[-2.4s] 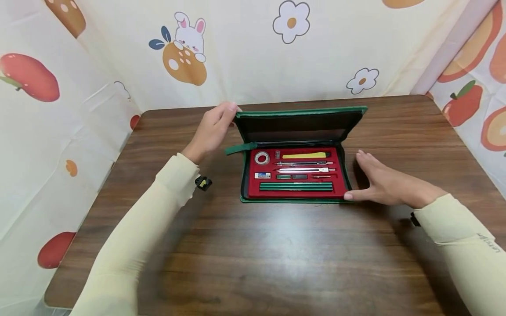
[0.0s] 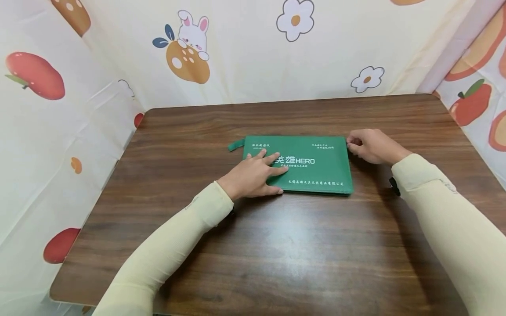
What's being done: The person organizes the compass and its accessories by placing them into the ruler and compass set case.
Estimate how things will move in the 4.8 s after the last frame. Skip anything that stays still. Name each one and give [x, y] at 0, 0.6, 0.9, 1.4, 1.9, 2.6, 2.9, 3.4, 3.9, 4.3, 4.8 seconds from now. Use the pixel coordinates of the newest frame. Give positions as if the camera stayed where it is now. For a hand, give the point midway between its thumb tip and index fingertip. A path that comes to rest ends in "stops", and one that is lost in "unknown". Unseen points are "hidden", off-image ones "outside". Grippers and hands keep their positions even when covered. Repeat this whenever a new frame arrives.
green zippered compass set case: [296, 163] [297, 163] [296, 163] [296, 164] [296, 160] [293, 148] [292, 144] [292, 144] [292, 145] [289, 146] [284, 151]
right hand: [351, 146] [357, 153] [357, 155] [357, 156] [356, 156] [355, 164] [355, 167] [357, 171] [353, 174] [355, 166] [351, 152]

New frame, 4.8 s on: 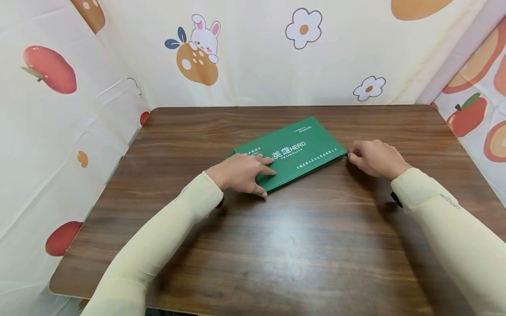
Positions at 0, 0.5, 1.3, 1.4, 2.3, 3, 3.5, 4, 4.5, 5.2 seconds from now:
left hand: [273, 185] [274, 193] [277, 193] [277, 193] [279, 194] [269, 180] stops
right hand: [354, 156] [348, 151] [338, 160] [337, 162] [336, 159] [334, 152] [332, 151] [330, 156] [326, 163] [315, 178]

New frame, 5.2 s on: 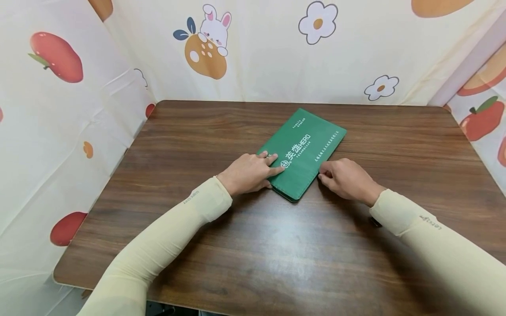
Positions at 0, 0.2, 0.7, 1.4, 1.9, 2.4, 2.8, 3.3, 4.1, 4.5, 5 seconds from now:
green zippered compass set case: [300, 153] [299, 153] [299, 154] [300, 154] [287, 146] [274, 153] [273, 153] [274, 153] [279, 155] stops
left hand: [278, 178] [278, 178] [278, 178] [278, 178] [282, 181] [285, 197] [294, 193] [294, 193] [288, 197] stops
right hand: [324, 178] [320, 185] [311, 198] [306, 207] [325, 189] [335, 166] [338, 165] [338, 165] [341, 172] [340, 175] [333, 171]

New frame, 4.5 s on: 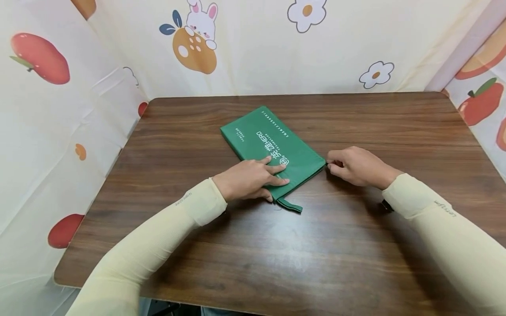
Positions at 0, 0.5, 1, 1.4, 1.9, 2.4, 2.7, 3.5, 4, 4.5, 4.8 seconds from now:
green zippered compass set case: [272, 150] [272, 150] [269, 150] [267, 152] [266, 152] [259, 164] [260, 165] [259, 163] [257, 164] [256, 166] [269, 163]
left hand: [280, 193] [281, 194] [309, 161] [305, 165] [306, 163] [302, 160] [296, 164] unknown
right hand: [334, 168] [327, 164] [323, 173] [322, 180] [321, 183] [322, 161] [323, 153] [320, 175] [316, 195] [305, 212] [292, 228]

